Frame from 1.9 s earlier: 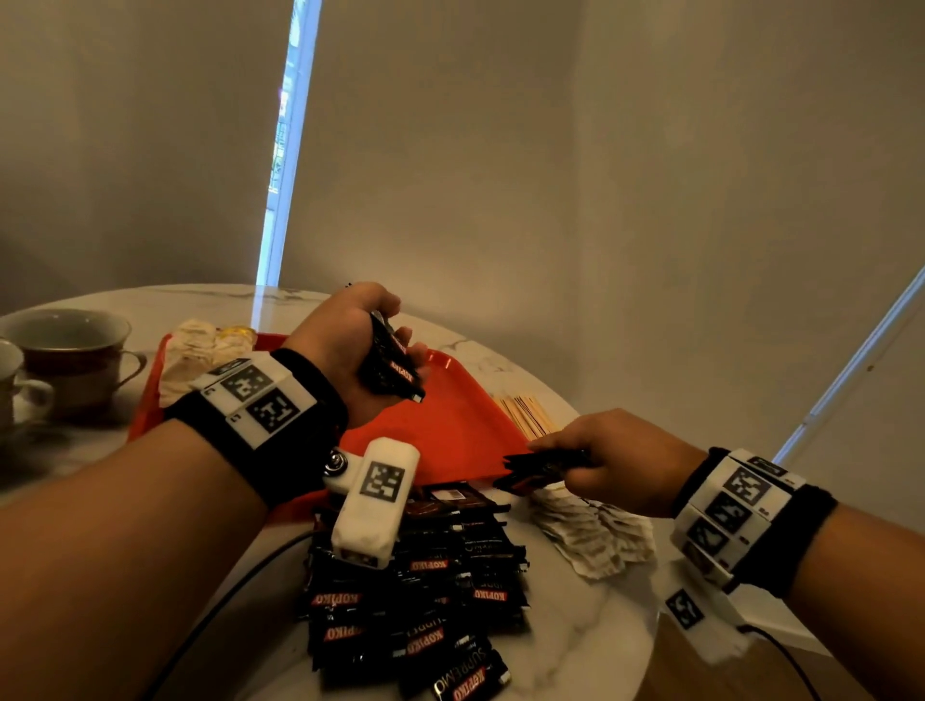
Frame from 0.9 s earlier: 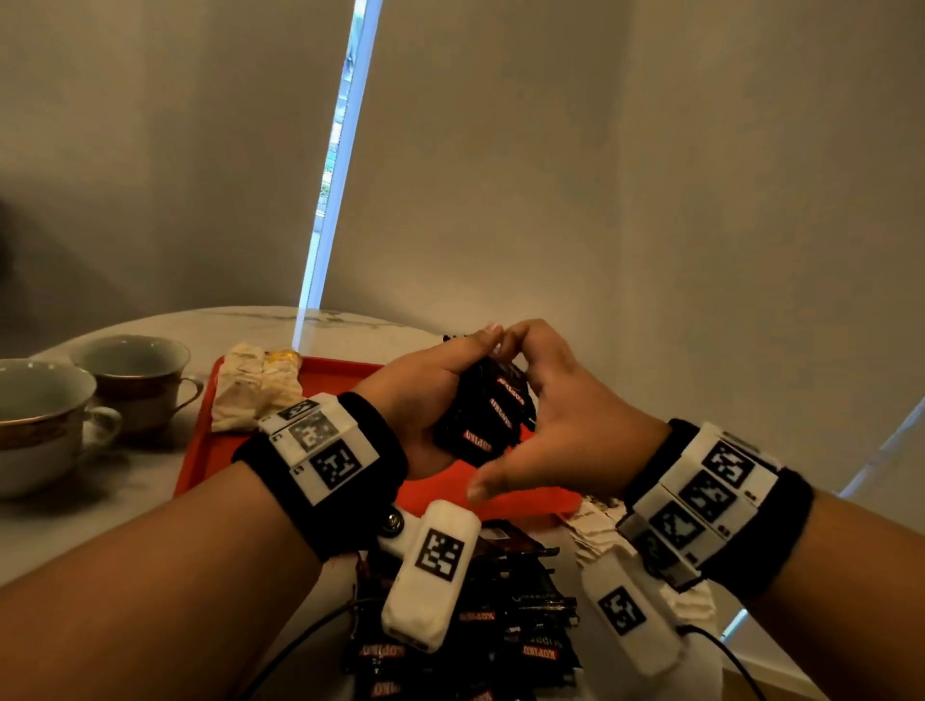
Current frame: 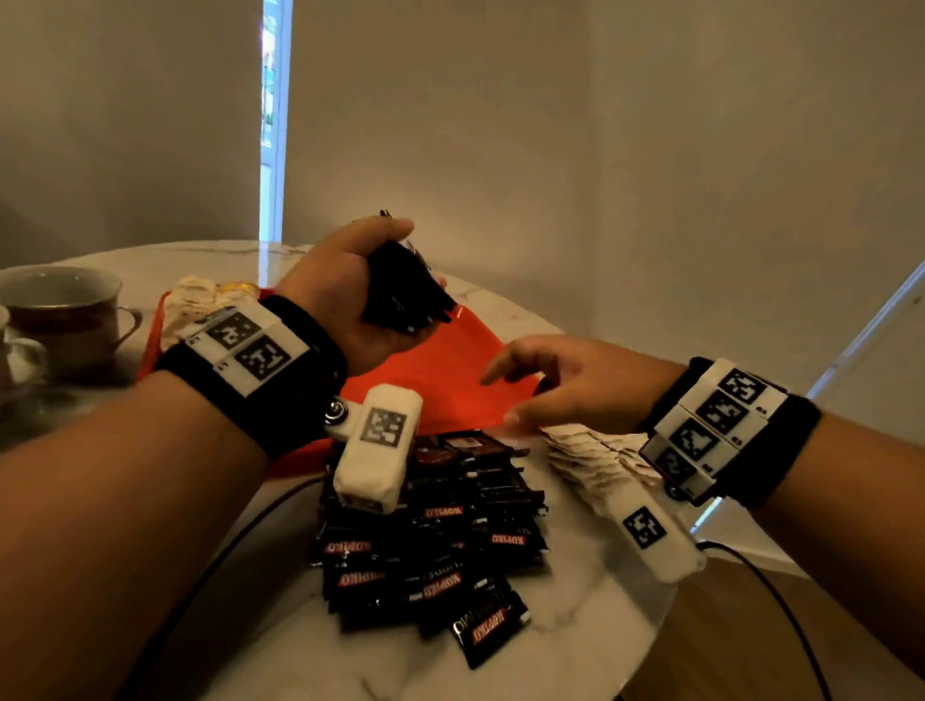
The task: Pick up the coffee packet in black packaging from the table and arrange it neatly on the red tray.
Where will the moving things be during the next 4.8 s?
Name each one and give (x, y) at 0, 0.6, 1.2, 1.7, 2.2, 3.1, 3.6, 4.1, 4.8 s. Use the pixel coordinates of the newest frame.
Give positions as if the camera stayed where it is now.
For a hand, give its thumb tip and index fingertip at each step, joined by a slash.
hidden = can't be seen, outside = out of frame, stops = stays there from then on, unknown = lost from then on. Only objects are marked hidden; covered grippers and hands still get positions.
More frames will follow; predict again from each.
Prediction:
stack of black coffee packets: (406, 285) (413, 298) (405, 299) (427, 291) (416, 280) (351, 241) (303, 220) (279, 256) (280, 263)
black coffee packet: (471, 444) (464, 444) (525, 324) (463, 267) hidden hidden hidden hidden hidden
pile of black coffee packets: (434, 535) (434, 535) (434, 535) (434, 535) (434, 535) (374, 543) (377, 516) hidden hidden
left hand: (419, 226)/(427, 257) (430, 235)/(440, 266) (425, 233)/(432, 268) (451, 245)/(479, 265) (442, 244)/(459, 260) (363, 193)/(382, 211) (305, 161)/(337, 187) (279, 206)/(316, 234) (255, 233)/(309, 252)
right hand: (498, 422)/(479, 372) (504, 448)/(481, 440) (565, 324)/(555, 324) (455, 337)/(467, 313) (464, 303)/(466, 290) (445, 595)/(408, 451) (455, 340)/(444, 324) (321, 184)/(311, 195) (283, 307)/(286, 249)

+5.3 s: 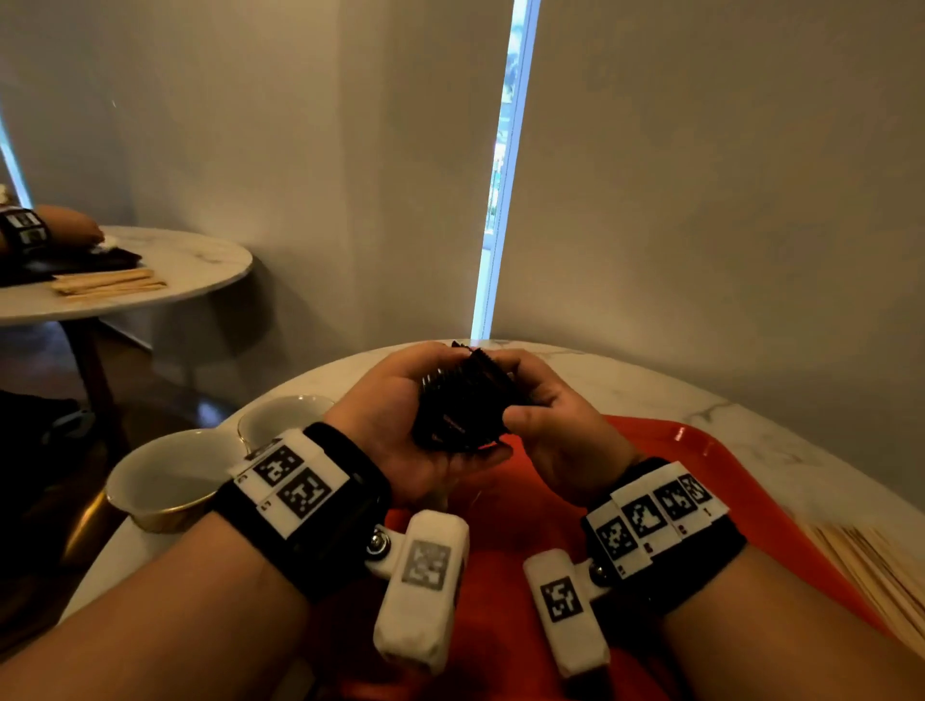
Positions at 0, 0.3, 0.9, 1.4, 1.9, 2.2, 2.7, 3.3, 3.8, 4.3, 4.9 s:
stack of black coffee packets: (465, 403) (451, 401) (430, 401) (411, 380) (413, 388) (412, 387) (415, 392) (425, 395) (439, 411) (454, 436) (421, 397)
black coffee packet: hidden hidden (475, 367) (499, 436) (476, 440) (471, 439) (468, 443) (469, 452) stops
black coffee packet: hidden hidden hidden hidden hidden hidden hidden (437, 374) (460, 389) (520, 557) (526, 564)
left hand: (472, 352)/(512, 367) (457, 360)/(484, 366) (443, 366)/(463, 371) (421, 337)/(443, 342) (421, 343)/(441, 353) (420, 342)/(437, 352) (424, 345)/(444, 355) (430, 363)/(451, 368) (443, 358)/(477, 373) (462, 385)/(485, 401) (426, 352)/(463, 366)
right hand: (490, 424)/(472, 366) (530, 364)/(484, 381) (489, 388)/(476, 369) (526, 445)/(522, 426) (502, 432)/(498, 436) (502, 430)/(494, 425) (500, 434)/(485, 422) (503, 406)/(494, 355) (490, 391)/(472, 361) (547, 419)/(531, 423) (557, 558)/(519, 530)

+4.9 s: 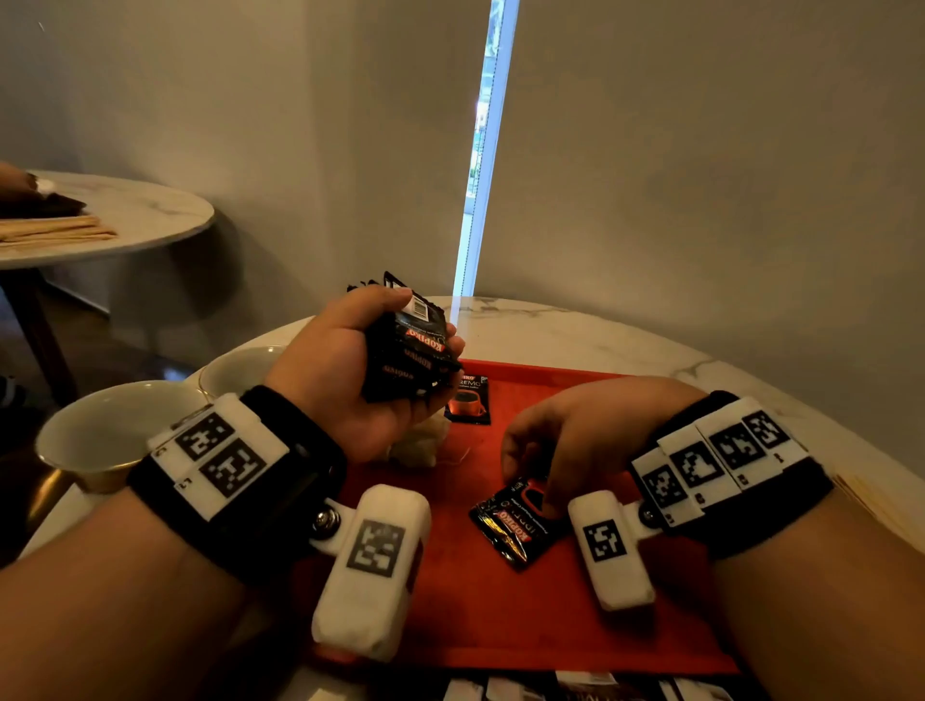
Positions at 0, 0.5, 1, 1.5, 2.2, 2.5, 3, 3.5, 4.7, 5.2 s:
stack of black coffee packets: (408, 345) (400, 342) (399, 341) (399, 341) (405, 344) (415, 347) (424, 359) (413, 354) (399, 338) (402, 340)
black coffee packet: (523, 517) (513, 447) (525, 404) (515, 402) stops
black coffee packet: hidden hidden hidden hidden hidden (426, 318) (447, 328) (534, 268) (463, 403) (464, 401)
left hand: (414, 293)/(454, 313) (410, 287)/(452, 309) (407, 286)/(451, 308) (409, 285)/(449, 308) (413, 292)/(452, 313) (420, 298)/(459, 314) (429, 290)/(475, 318) (421, 285)/(465, 328) (397, 268)/(446, 310) (401, 270)/(446, 313)
right hand: (552, 512)/(513, 485) (531, 437)/(533, 438) (555, 407)/(543, 396) (538, 392)/(533, 391) (536, 378)/(537, 385) (523, 345)/(505, 306) (487, 350)/(463, 311) (539, 301)/(538, 302) (493, 406)/(486, 395) (495, 398)/(488, 397)

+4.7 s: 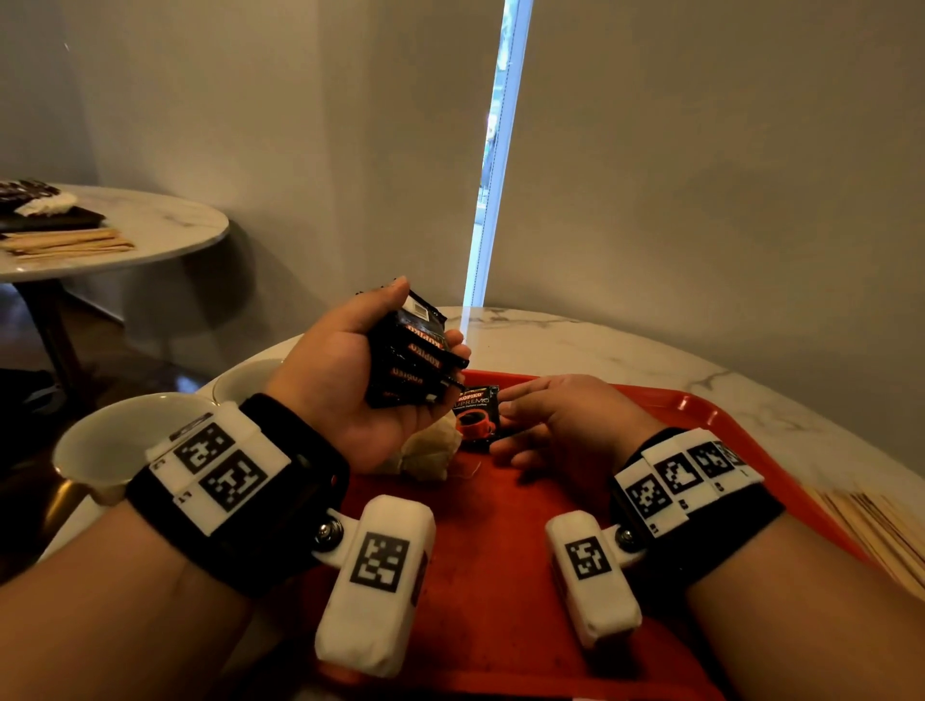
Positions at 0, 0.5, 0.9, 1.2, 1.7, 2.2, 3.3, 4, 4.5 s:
stack of black coffee packets: (412, 351) (415, 353) (419, 357) (430, 361) (443, 366) (441, 370) (421, 359) stops
black coffee packet: hidden hidden hidden hidden hidden (476, 343) (537, 414) (527, 420) (525, 424)
left hand: (411, 281)/(459, 323) (414, 283)/(459, 326) (419, 286)/(464, 330) (435, 291)/(481, 330) (442, 311)/(491, 332) (452, 331)/(490, 343) (430, 316)/(472, 330) (430, 317)/(472, 332) (433, 323)/(463, 332)
right hand: (505, 419)/(497, 407) (507, 411)/(500, 410) (507, 397)/(506, 400) (495, 347)/(495, 313) (465, 422)/(475, 348) (484, 407)/(464, 346) (544, 404)/(545, 390) (548, 406)/(548, 385) (547, 398)/(550, 385)

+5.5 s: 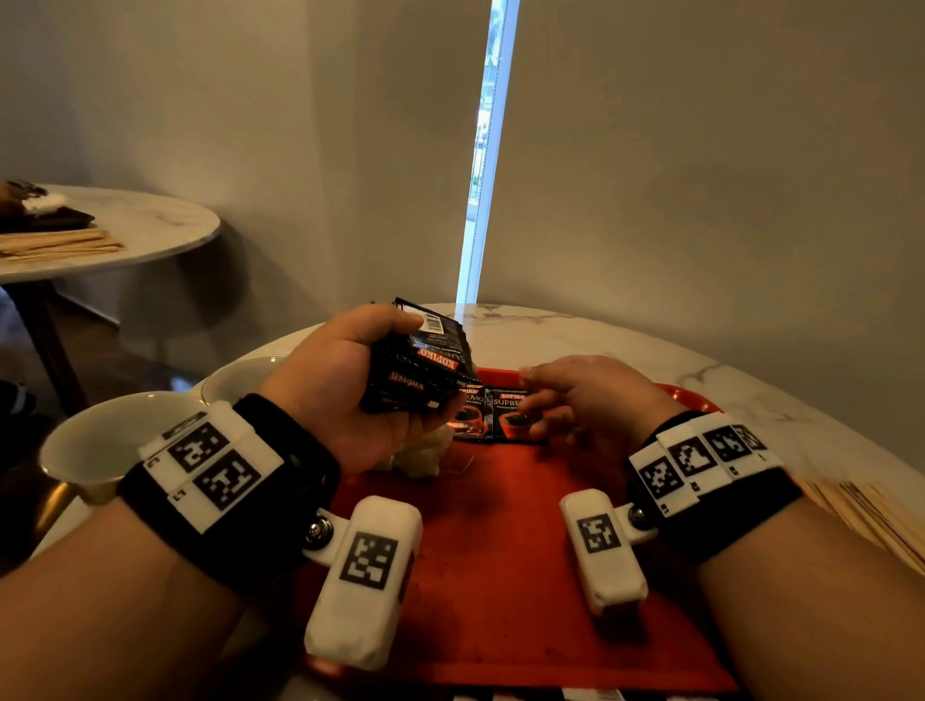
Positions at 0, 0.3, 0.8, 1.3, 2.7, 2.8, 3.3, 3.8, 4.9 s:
stack of black coffee packets: (419, 361) (425, 360) (419, 371) (402, 356) (401, 355) (404, 356) (413, 359) (418, 365) (408, 365)
black coffee packet: hidden (443, 337) (451, 339) (496, 368) (468, 415) stops
black coffee packet: hidden hidden hidden hidden hidden hidden (427, 331) (441, 340) (527, 414)
left hand: (427, 322)/(454, 330) (432, 324)/(457, 327) (434, 308)/(466, 324) (411, 299)/(440, 321) (408, 299)/(445, 320) (411, 301)/(447, 324) (423, 316)/(447, 327) (432, 313)/(466, 325) (420, 303)/(460, 340)
right hand: (519, 372)/(523, 385) (504, 352)/(480, 313) (479, 350)/(465, 327) (515, 374)/(513, 363) (502, 413)/(491, 389) (501, 413)/(492, 388) (508, 392)/(498, 373) (473, 357)/(449, 315) (545, 408)/(534, 390)

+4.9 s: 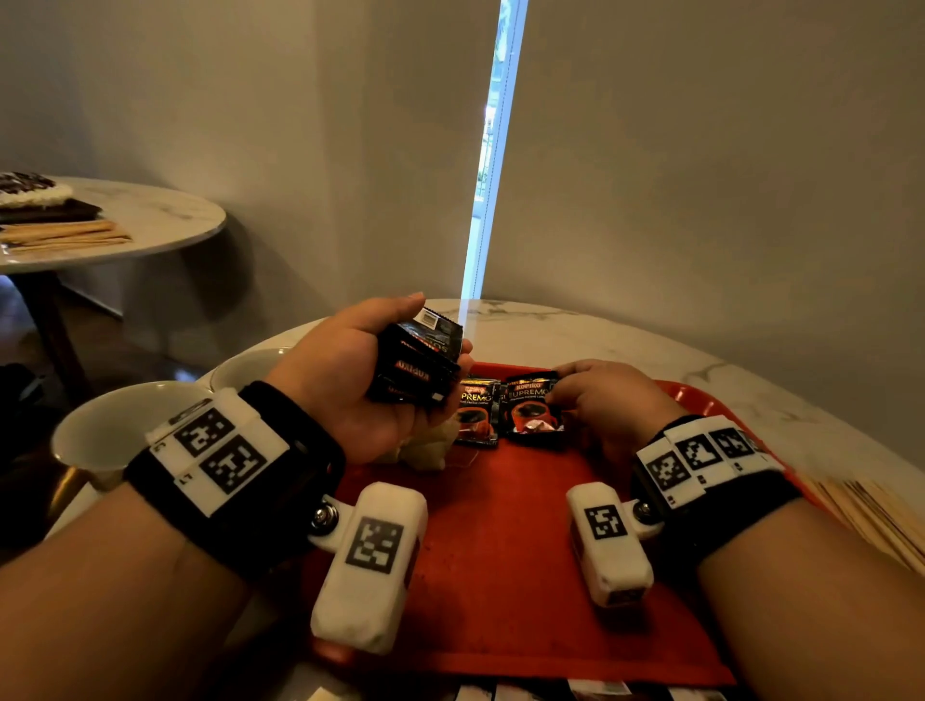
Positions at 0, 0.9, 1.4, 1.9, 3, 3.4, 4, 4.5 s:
stack of black coffee packets: (416, 358) (418, 365) (416, 362) (416, 360) (424, 354) (426, 361) (420, 368) (393, 345)
black coffee packet: (533, 409) (529, 414) (528, 415) (522, 424) stops
black coffee packet: hidden hidden hidden hidden (446, 327) (450, 332) (459, 322) (495, 398)
left hand: (429, 297)/(468, 334) (436, 308)/(474, 347) (432, 305)/(468, 340) (431, 302)/(468, 341) (436, 313)/(466, 327) (443, 303)/(474, 325) (437, 303)/(476, 330) (408, 279)/(431, 323)
right hand: (550, 404)/(540, 385) (548, 410)/(537, 388) (547, 407)/(541, 385) (526, 372)/(516, 370) (501, 365)/(477, 312) (481, 378)/(454, 320) (493, 342)/(486, 333) (513, 390)/(516, 378)

